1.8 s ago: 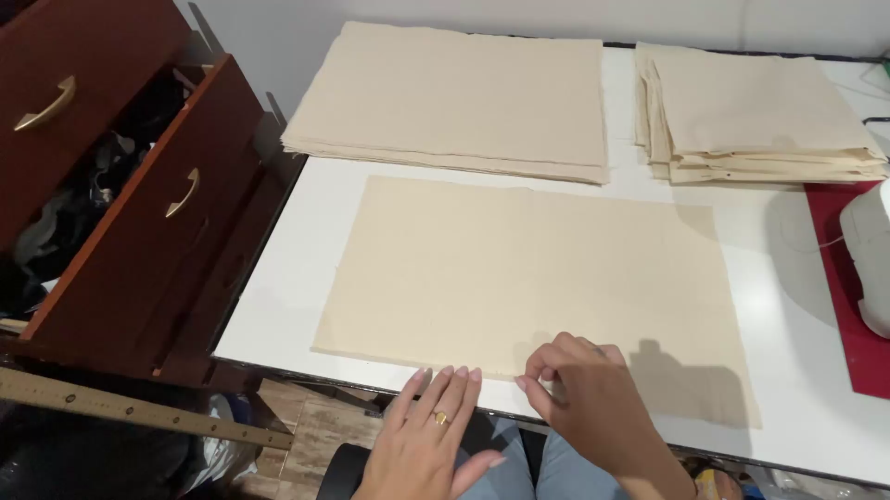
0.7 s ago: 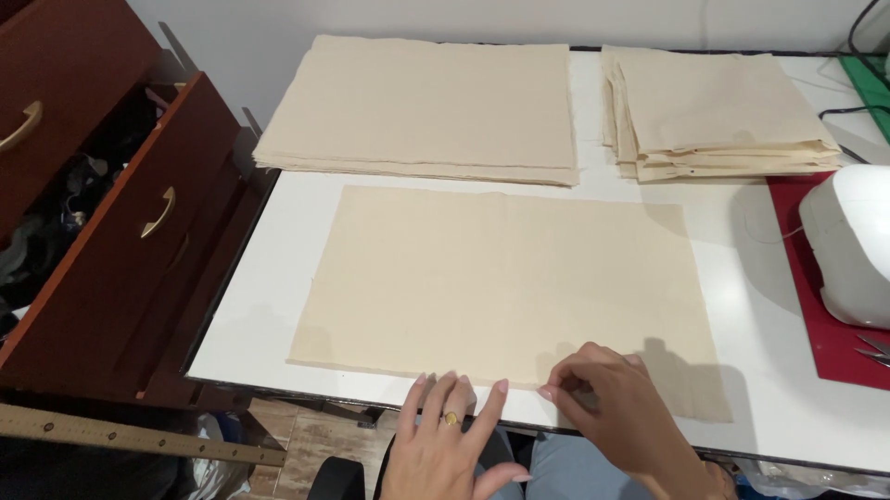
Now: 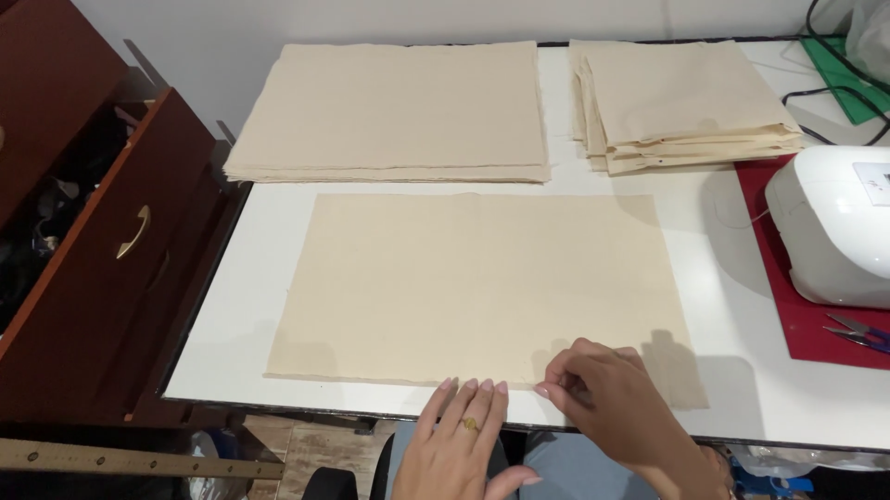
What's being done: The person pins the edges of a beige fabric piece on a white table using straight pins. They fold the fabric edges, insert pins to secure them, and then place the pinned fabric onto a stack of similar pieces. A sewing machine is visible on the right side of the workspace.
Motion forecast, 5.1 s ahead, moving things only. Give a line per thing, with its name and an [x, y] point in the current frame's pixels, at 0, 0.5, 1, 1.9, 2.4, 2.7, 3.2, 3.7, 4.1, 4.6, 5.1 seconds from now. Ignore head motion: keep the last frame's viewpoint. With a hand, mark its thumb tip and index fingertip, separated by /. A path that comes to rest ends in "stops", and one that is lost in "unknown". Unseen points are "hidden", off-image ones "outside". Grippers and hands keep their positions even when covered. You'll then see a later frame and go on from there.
left hand: [544, 472]/[504, 386] [568, 486]/[528, 388] [580, 489]/[552, 392] [600, 482]/[569, 391] [621, 486]/[587, 393] [637, 485]/[608, 394] [665, 499]/[632, 396] [680, 498]/[640, 395] outside/[658, 399] [710, 498]/[670, 396] [710, 498]/[676, 398]
right hand: [546, 387]/[550, 391] [568, 389]/[573, 394] [582, 397]/[590, 401] [623, 391]/[623, 392] [634, 396]/[642, 392] [629, 394]/[660, 400] [651, 396]/[678, 401] [675, 394]/[688, 399] [684, 404]/[695, 403] [690, 390]/[703, 397] [688, 391]/[719, 405]

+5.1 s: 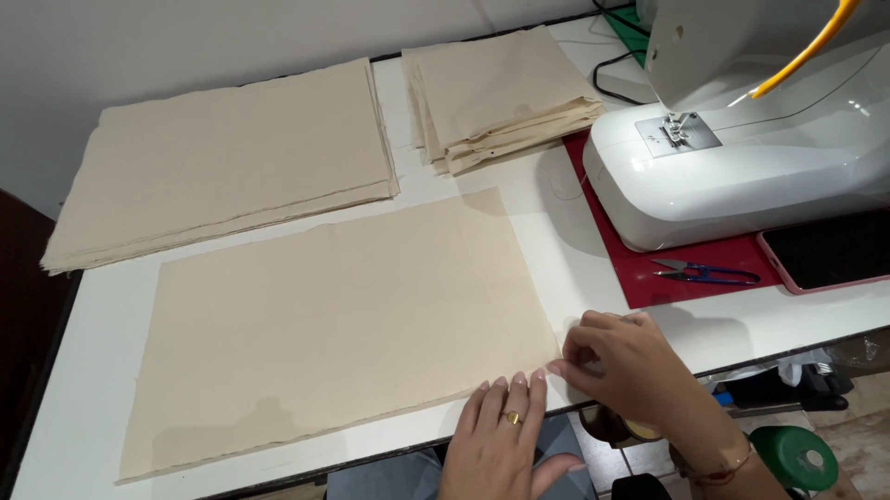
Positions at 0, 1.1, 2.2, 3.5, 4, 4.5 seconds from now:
left hand: [586, 463]/[539, 377] [575, 450]/[545, 372] [522, 402]/[528, 370] [418, 391]/[432, 372] [409, 394]/[431, 383] [412, 387]/[431, 387]
right hand: [554, 365]/[582, 371] [586, 377]/[568, 368] outside outside outside outside

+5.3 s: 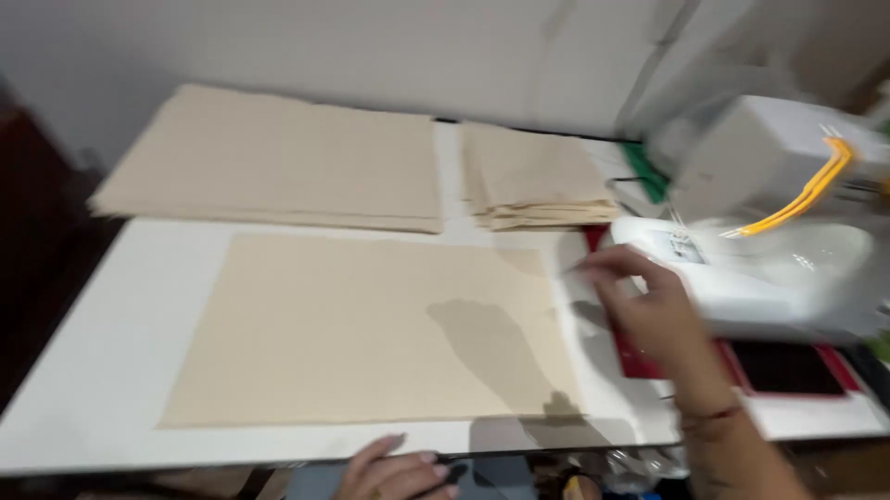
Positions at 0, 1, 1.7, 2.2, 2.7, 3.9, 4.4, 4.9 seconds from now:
beige fabric piece: [381, 325] [381, 325] [381, 325] [388, 340] [384, 340] [387, 339] [387, 344] [396, 341]
left hand: [451, 494]/[465, 489] [153, 476]/[160, 466] [179, 472]/[184, 447] [158, 442]/[159, 452] [183, 437]/[175, 428] [181, 417]/[165, 425] [179, 471]/[187, 427] [258, 494]/[225, 417]
right hand: [592, 276]/[583, 270] [430, 317]/[416, 309] [235, 452]/[226, 443] [241, 432]/[246, 430] [224, 423]/[234, 423] [223, 420]/[249, 425] [222, 419]/[246, 427] [254, 422]/[272, 424]

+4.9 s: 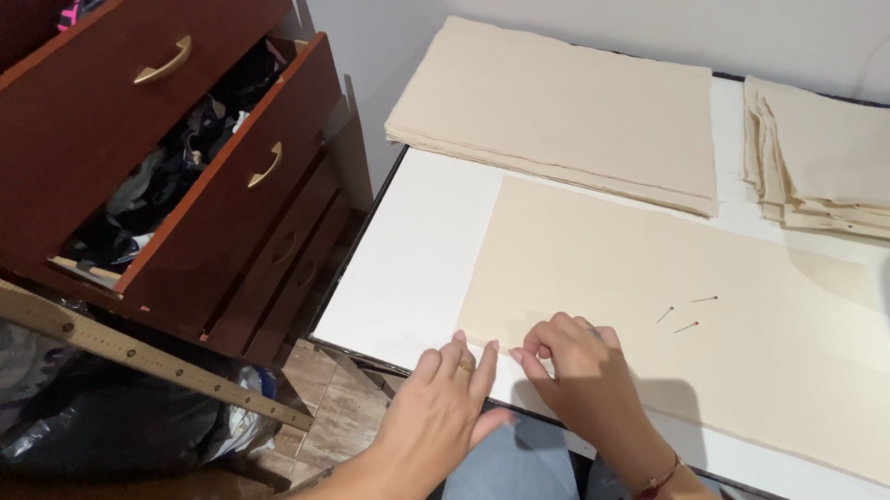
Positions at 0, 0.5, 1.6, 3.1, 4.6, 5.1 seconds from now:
dark-headed straight pin: [705, 299] [705, 299] [705, 295] [512, 351] stops
left hand: [512, 420]/[494, 341] [516, 449]/[516, 347] [512, 431]/[535, 349] [504, 400]/[484, 334] [507, 406]/[484, 343] [516, 409]/[493, 346]
right hand: [519, 355]/[536, 363] [545, 359]/[559, 367] [717, 300]/[718, 298] [546, 354]/[534, 358] [549, 362]/[526, 350] [541, 353]/[523, 351]

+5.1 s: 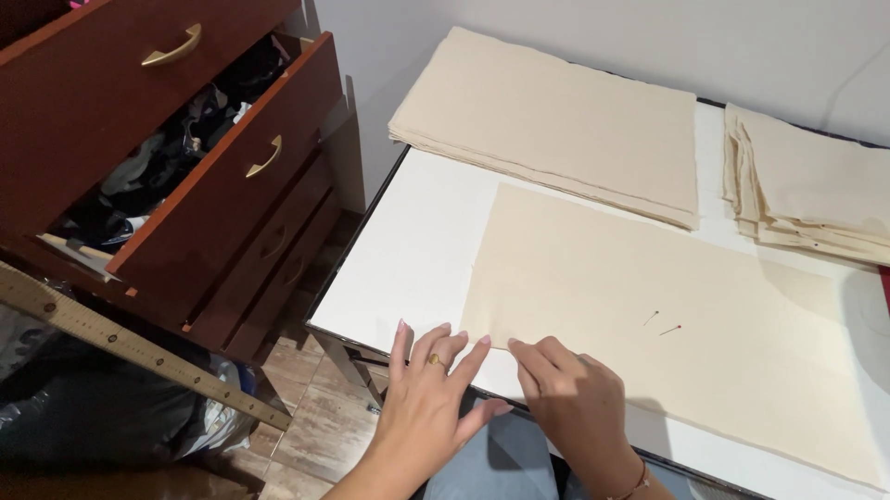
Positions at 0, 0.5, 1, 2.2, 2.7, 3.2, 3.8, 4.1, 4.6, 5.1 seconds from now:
left hand: [507, 405]/[487, 344] [515, 401]/[501, 347] [493, 391]/[475, 344] [521, 397]/[510, 347] [522, 399]/[511, 344] [509, 399]/[489, 333] [544, 411]/[531, 352] [552, 426]/[528, 353] [563, 455]/[551, 360] [571, 454]/[560, 365]
right hand: [533, 352]/[515, 350] [541, 347]/[517, 348] [521, 365]/[519, 356] unknown

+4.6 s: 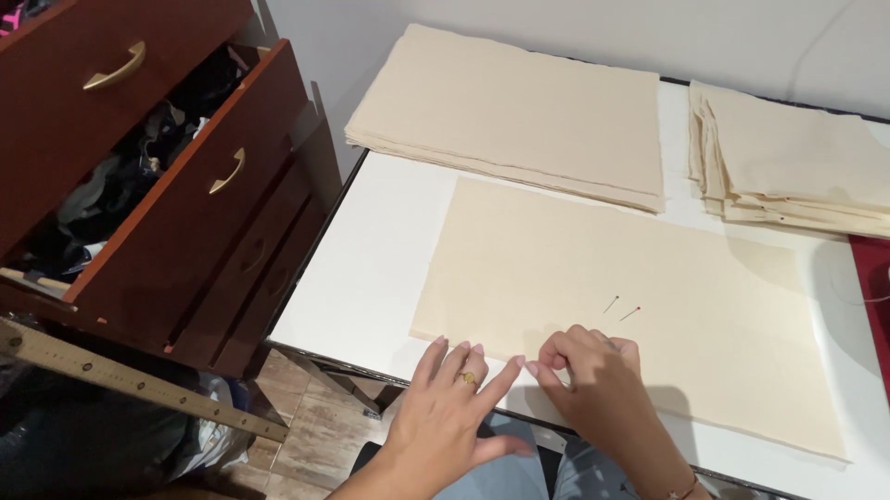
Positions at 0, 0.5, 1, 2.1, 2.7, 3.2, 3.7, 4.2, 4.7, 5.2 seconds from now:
red-headed straight pin: [630, 314] [630, 314] [630, 314] [630, 314] [630, 314] [630, 314] [630, 314] [630, 314] [634, 314] [657, 332]
left hand: [533, 454]/[517, 359] [543, 452]/[526, 363] [558, 448]/[542, 365] [591, 459]/[587, 378] [615, 471]/[605, 384] [636, 485]/[627, 389] [650, 490]/[637, 393] [667, 499]/[658, 395] [664, 491]/[659, 394] [669, 490]/[657, 392]
right hand: [532, 367]/[548, 374] [555, 373]/[568, 381] [579, 377]/[587, 384] [622, 390]/[622, 399] [642, 396]/[647, 407] [655, 404]/[659, 408] [659, 403]/[673, 411] [677, 404]/[699, 417] [653, 321]/[643, 314] [666, 336]/[663, 343]

